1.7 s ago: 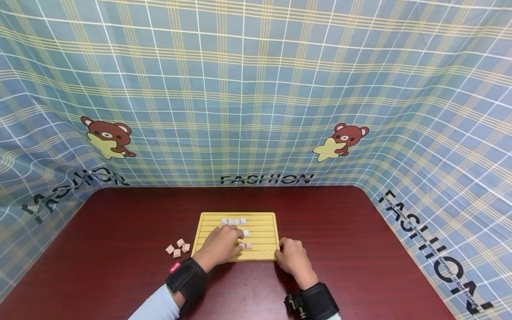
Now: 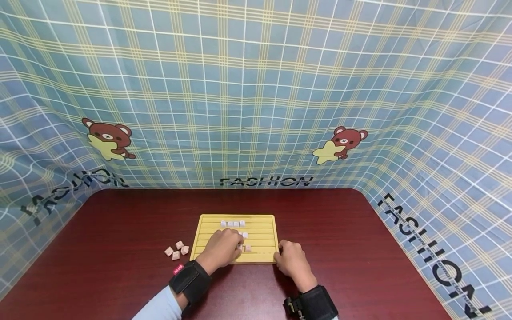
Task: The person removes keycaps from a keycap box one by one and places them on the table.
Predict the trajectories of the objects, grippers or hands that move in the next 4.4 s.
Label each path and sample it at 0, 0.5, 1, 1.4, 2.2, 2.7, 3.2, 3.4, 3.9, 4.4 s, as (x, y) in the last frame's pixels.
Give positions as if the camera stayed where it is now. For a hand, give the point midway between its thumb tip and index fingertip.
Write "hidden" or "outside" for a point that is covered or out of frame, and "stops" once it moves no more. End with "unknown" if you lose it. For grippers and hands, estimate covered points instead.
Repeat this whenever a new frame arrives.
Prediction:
pink keycap: (242, 248) (232, 245) (213, 243) (198, 241) (187, 242) stops
left hand: (240, 249) (230, 247) (215, 246) (199, 243) (187, 243) (188, 245) (188, 245) (188, 245) (195, 241) (220, 240)

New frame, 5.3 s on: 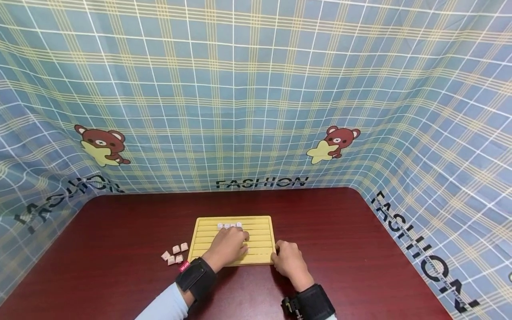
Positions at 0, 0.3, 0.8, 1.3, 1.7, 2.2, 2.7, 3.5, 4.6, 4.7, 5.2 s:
pink keycap: hidden hidden (247, 249) (247, 249) (246, 249) (243, 246) (225, 245) (196, 244) (183, 253) (183, 254) hidden
left hand: (247, 244) (247, 244) (247, 249) (245, 250) (246, 250) (241, 249) (227, 247) (196, 246) (183, 258) stops

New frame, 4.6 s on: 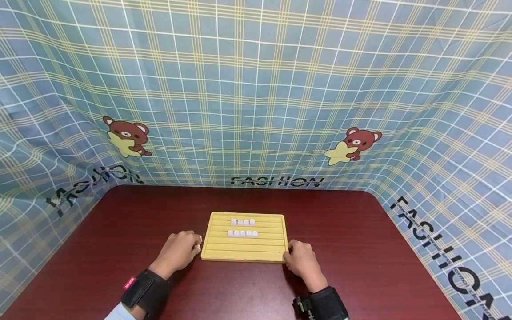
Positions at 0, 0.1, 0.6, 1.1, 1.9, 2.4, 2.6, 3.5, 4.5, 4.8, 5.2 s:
left hand: (198, 251) (199, 251) (199, 252) (201, 249) (223, 237) (232, 235) (233, 235) (229, 236) (230, 235) (230, 235) (225, 236)

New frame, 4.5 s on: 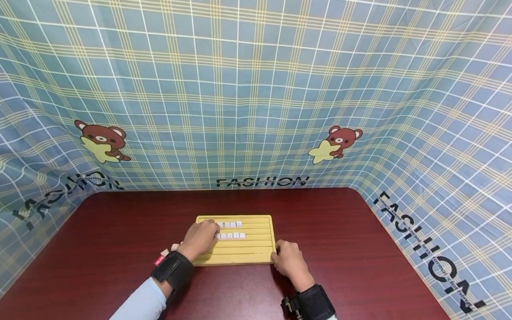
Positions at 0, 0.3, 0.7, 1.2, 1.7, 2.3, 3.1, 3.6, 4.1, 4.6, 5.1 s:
white keycap: (218, 236) (218, 236) (213, 236) (198, 238) (187, 237) (171, 238) (165, 245) stops
left hand: (216, 239) (216, 239) (211, 240) (199, 241) (188, 238) (170, 240) (165, 247) (165, 247) (165, 248) (174, 242) (197, 235)

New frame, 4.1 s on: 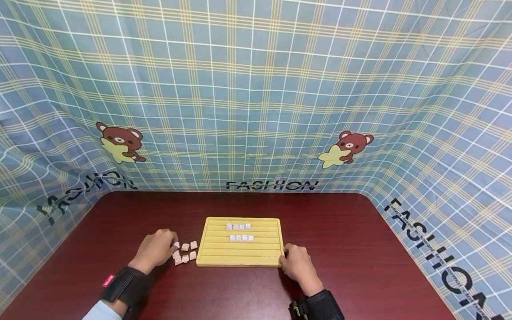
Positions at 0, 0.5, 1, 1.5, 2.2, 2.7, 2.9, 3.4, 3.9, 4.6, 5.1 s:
white keycap: (232, 238) (232, 238) (232, 238) (232, 238) (232, 238) (234, 238) (234, 238) (234, 238) (234, 237) (223, 235) (208, 232)
left hand: (176, 247) (185, 241) (207, 235) (226, 234) (234, 237) (233, 239) (233, 239) (233, 239) (232, 237) (222, 237) (209, 234)

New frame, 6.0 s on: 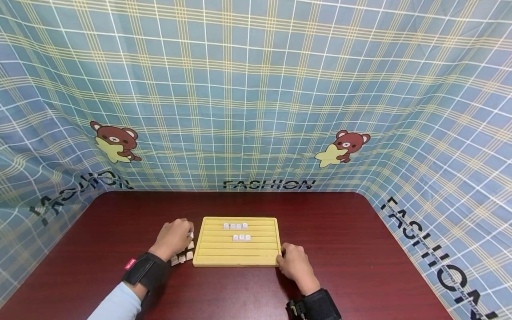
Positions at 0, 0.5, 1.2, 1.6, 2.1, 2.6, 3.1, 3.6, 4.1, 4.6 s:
left hand: (191, 237) (190, 241) (191, 242) (191, 242) (192, 240) (203, 233) (222, 227) (228, 227) stops

